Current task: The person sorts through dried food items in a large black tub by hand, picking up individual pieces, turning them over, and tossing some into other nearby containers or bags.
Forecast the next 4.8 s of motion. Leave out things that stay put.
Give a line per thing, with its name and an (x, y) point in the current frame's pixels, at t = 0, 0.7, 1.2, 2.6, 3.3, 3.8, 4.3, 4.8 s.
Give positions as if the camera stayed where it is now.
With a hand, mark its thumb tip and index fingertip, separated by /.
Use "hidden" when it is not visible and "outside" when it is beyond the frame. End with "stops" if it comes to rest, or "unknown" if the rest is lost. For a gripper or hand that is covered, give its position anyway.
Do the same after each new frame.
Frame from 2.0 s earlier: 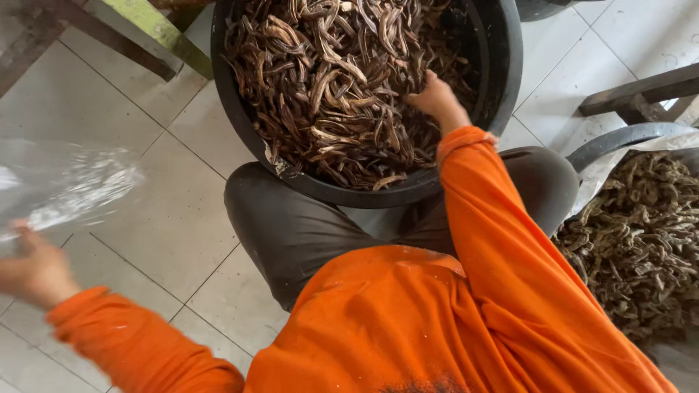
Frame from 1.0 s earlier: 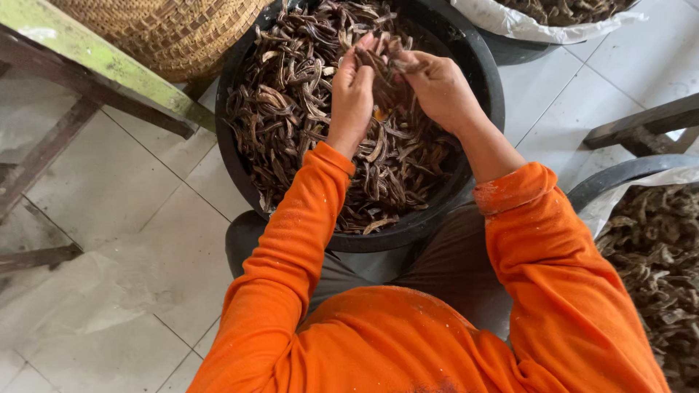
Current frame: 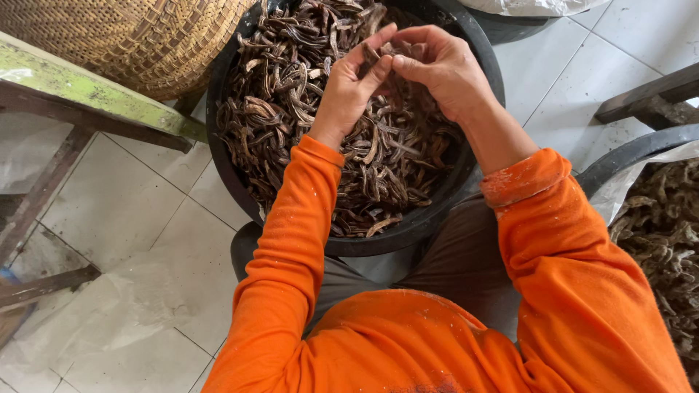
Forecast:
bunch of dried brown food strips: (393, 57) (382, 46) (399, 70) (405, 69) (349, 90) (368, 48) (425, 55) (359, 144)
left hand: (387, 62)/(393, 36) (368, 40)/(369, 26) (392, 55)/(403, 31) (366, 107)/(335, 50) (329, 131)/(304, 85) (346, 77)/(344, 48) (391, 159)/(367, 113) (356, 168)/(335, 142)
right hand: (397, 59)/(398, 45) (424, 38)/(430, 18) (394, 70)/(398, 50) (407, 55)/(407, 49) (365, 74)/(364, 55) (401, 40)/(404, 40) (439, 17)/(435, 13) (401, 133)/(400, 104)

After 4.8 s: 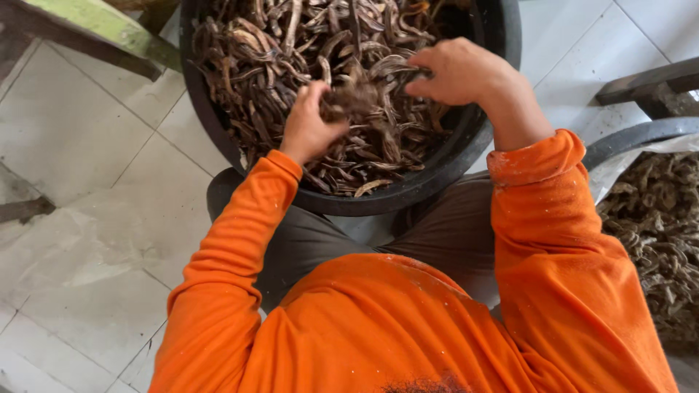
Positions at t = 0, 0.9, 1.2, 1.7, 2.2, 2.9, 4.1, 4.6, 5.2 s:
bunch of dried brown food strips: (358, 96) (343, 64) (323, 66) (350, 70) (344, 19) (319, 56) (325, 7) (401, 21) (397, 80)
single dried brown strip: hidden hidden hidden hidden (302, 219) (302, 219) (302, 219) (302, 219) (309, 231)
left hand: (351, 123)/(330, 92) (310, 60)/(333, 78) (297, 20)/(331, 29) (355, 21)/(366, 30) (342, 5)/(342, 5) (290, 61)/(233, 35) (337, 20)/outside unknown
right hand: (407, 88)/(409, 54) (366, 3)/(370, 5) (324, 71)/(329, 63) (348, 35)/(347, 32) (370, 22)/outside (352, 85)/(373, 52) (339, 21)/outside (409, 30)/outside (391, 139)/(368, 106)

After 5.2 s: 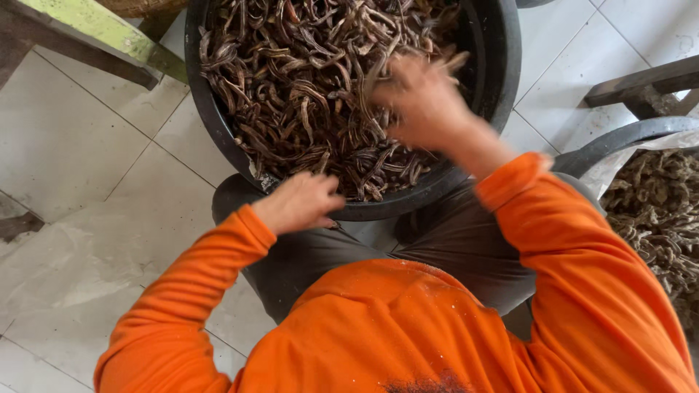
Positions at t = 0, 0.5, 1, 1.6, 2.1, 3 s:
bunch of dried brown food strips: (404, 79) (409, 62) (397, 60) outside outside (285, 15)
single dried brown strip: (329, 223) (317, 211) hidden hidden hidden hidden
left hand: (330, 220)/(333, 201) (309, 211)/(311, 207) (339, 141)/(333, 99) (265, 128)/(232, 103) (254, 122)/(229, 108) (251, 123)/(227, 109)
right hand: (399, 135)/(376, 105) (411, 102)/(425, 65) (440, 29)/(439, 18) (229, 0)/outside (355, 26)/outside outside

